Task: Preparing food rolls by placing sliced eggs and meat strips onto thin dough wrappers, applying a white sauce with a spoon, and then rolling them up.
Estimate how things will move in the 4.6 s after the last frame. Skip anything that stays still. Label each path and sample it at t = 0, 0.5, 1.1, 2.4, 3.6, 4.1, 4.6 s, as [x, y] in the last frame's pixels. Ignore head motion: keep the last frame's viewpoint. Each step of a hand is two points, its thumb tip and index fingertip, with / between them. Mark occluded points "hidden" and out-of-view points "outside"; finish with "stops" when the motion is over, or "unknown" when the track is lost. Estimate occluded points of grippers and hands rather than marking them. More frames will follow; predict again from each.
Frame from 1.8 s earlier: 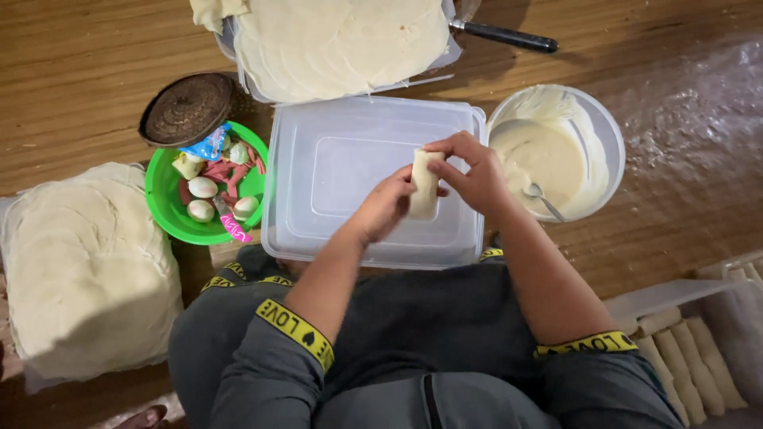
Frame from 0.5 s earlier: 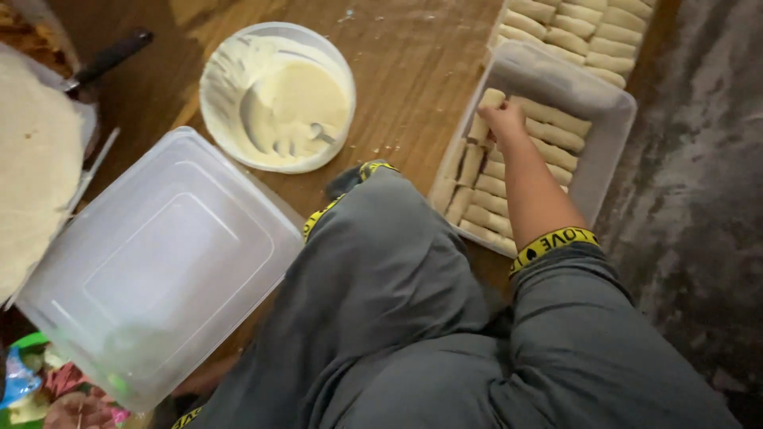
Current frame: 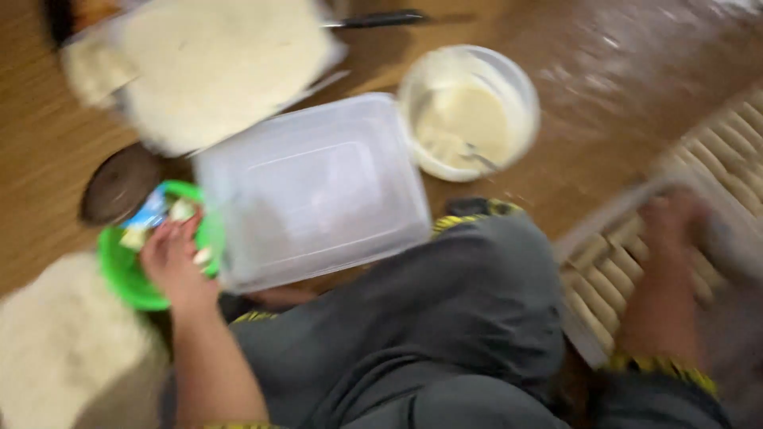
crumpled dough wrapper: [95, 69] [95, 69] [95, 69] [78, 61] [83, 76] stops
round dough wrapper: hidden hidden hidden hidden [256, 109] [379, 198] [366, 176]
left hand: [177, 234]/[172, 228] [147, 216]/[132, 214] [116, 198]/[100, 194] [53, 217]/[85, 203] [135, 147]/[128, 142] [280, 194]/[288, 210] [331, 237]/[327, 233]
right hand: [667, 197]/[670, 196] [280, 16]/outside [79, 47]/[99, 8] [101, 59]/[87, 51] [195, 126]/[181, 116] [368, 167]/[374, 172] [380, 218]/[379, 212]

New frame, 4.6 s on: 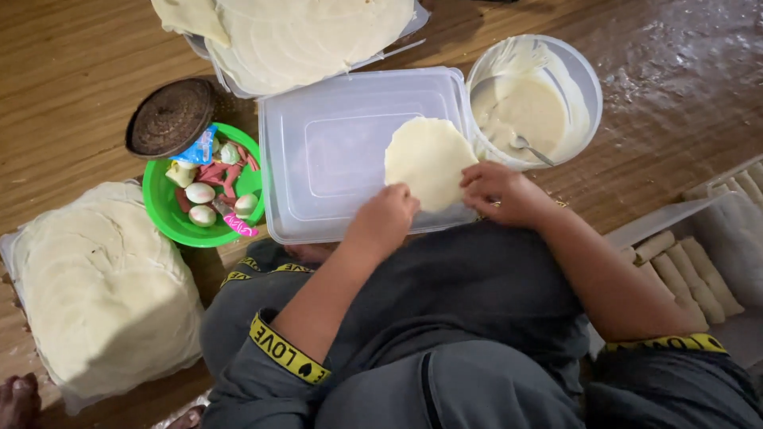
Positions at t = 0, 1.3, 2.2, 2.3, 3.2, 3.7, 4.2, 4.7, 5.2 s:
round dough wrapper: [429, 163] [395, 163] stops
round dough wrapper with a hole: hidden outside outside outside outside [252, 21] [329, 197] [291, 170] [292, 181]
left hand: [413, 212]/[408, 207] [188, 129]/[188, 123] [197, 130]/[199, 126] [197, 130]/[199, 125] outside [246, 50]/[251, 43] [307, 172]/[299, 168] [307, 201]/[300, 207] [283, 183]/[265, 170]
right hand: [468, 201]/[467, 196] outside outside outside outside [287, 12]/[287, 9] [367, 173]/[370, 165] [350, 184]/[346, 179] [355, 210]/[342, 201]

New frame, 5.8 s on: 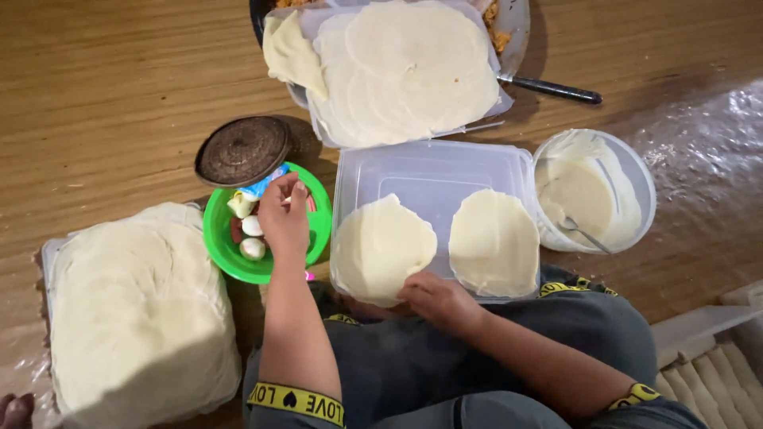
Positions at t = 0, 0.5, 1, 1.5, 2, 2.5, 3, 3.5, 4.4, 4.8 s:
round dough wrapper with a hole: [383, 250] [395, 279] stops
round dough wrapper: [399, 45] [399, 45] [399, 45] [399, 45] [382, 47] [374, 43] [383, 20] [378, 49] [443, 270] [398, 227]
left hand: [301, 188]/[298, 178] [302, 196]/[302, 187] [298, 199]/[295, 190] [335, 212]/[328, 202] [340, 235]/[331, 237] [341, 232]/[326, 228] [356, 60]/[358, 11] [359, 86]/[360, 80] [383, 231]/[385, 225] [373, 239]/[368, 242]
right hand: [406, 300]/[401, 294] [407, 340]/[400, 331] [430, 67]/[462, 38] [400, 49]/[415, 35] [409, 50]/[414, 45] [388, 43]/[393, 33] [385, 50]/[385, 41] [398, 70]/[401, 63] [457, 208]/[457, 219] [429, 236]/[427, 231]

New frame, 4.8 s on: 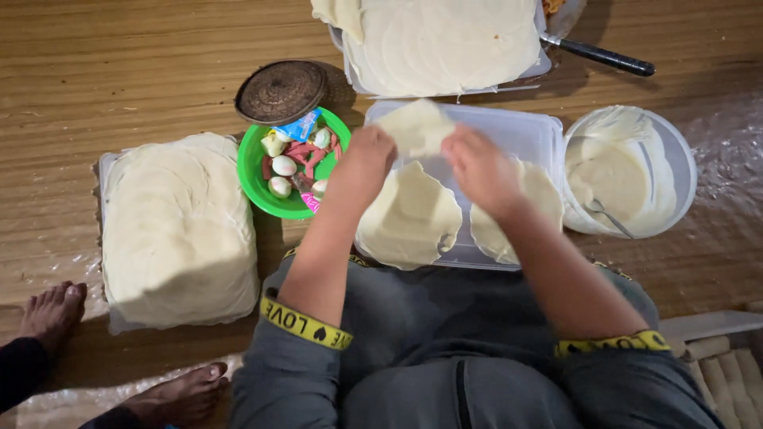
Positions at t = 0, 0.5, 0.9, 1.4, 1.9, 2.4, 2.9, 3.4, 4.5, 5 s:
round dough wrapper: [415, 127] [420, 138] [433, 137] stops
round dough wrapper: hidden hidden hidden outside outside outside outside [428, 148] [558, 224] [555, 128]
left hand: [391, 154]/[386, 155] [400, 155]/[383, 136] [365, 106]/[360, 88] [370, 104]/[366, 89] [370, 99]/[366, 90] [367, 101]/[365, 89] [360, 92]/[357, 81] [410, 125]/[401, 115] [557, 180]/[538, 191] [538, 158]/[527, 155]
right hand: [446, 154]/[446, 150] [458, 171]/[453, 154] outside outside outside outside outside [426, 123]/[419, 107] [626, 196]/[614, 201] [571, 181]/[572, 171]

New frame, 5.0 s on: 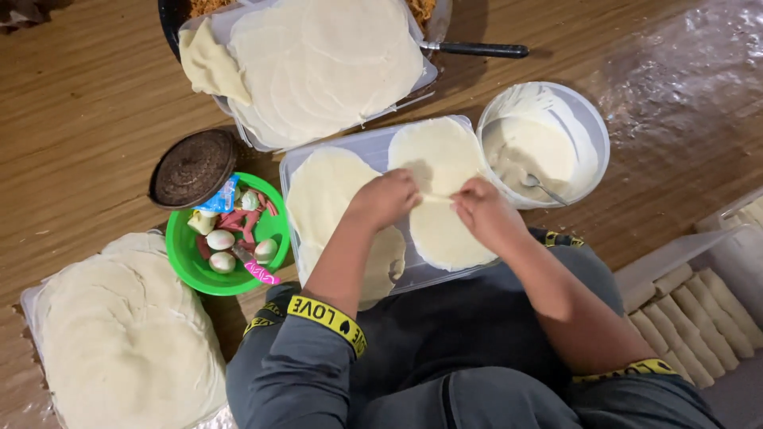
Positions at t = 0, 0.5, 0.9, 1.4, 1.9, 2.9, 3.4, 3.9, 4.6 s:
round dough wrapper: [436, 160] [416, 158] stops
round dough wrapper: hidden [361, 38] [361, 38] [361, 38] [354, 31] [299, 119] [375, 259] [399, 226] [392, 223]
left hand: [420, 197]/[413, 194] [304, 199]/[301, 181] [277, 184]/[275, 170] [264, 178]/[259, 165] [261, 180]/[259, 168] [227, 179]/[213, 160] [325, 252]/[331, 261] [372, 269]/[376, 269] [340, 212]/[340, 192]
right hand: [458, 208]/[458, 198] [412, 105]/[429, 82] [317, 45]/[362, 41] [381, 48]/[391, 50] [351, 26]/[354, 18] [278, 81]/[277, 79] [393, 242]/[387, 242] [429, 257]/[419, 253] [390, 87]/[414, 56]

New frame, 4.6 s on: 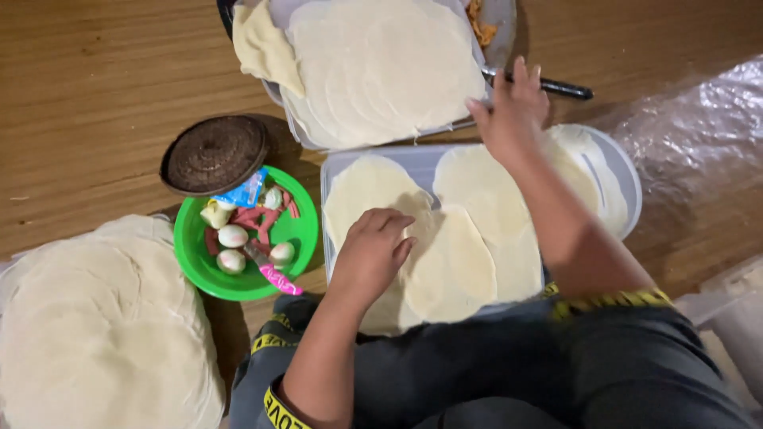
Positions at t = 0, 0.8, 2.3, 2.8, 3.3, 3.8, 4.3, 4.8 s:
round dough wrapper: hidden hidden [429, 49] [429, 49] [436, 44] [430, 44] [429, 37] [393, 32]
left hand: [410, 248]/[411, 224] [381, 221]/[380, 201] [385, 224]/[387, 204] [382, 221]/[385, 202] stops
right hand: [469, 108]/[499, 78] [458, 21]/[460, 16] [447, 47]/[468, 39] [471, 71]/[489, 61] [467, 51]/[491, 50] [463, 27]/[461, 41] [428, 31]/[433, 23] [398, 26]/[405, 16]

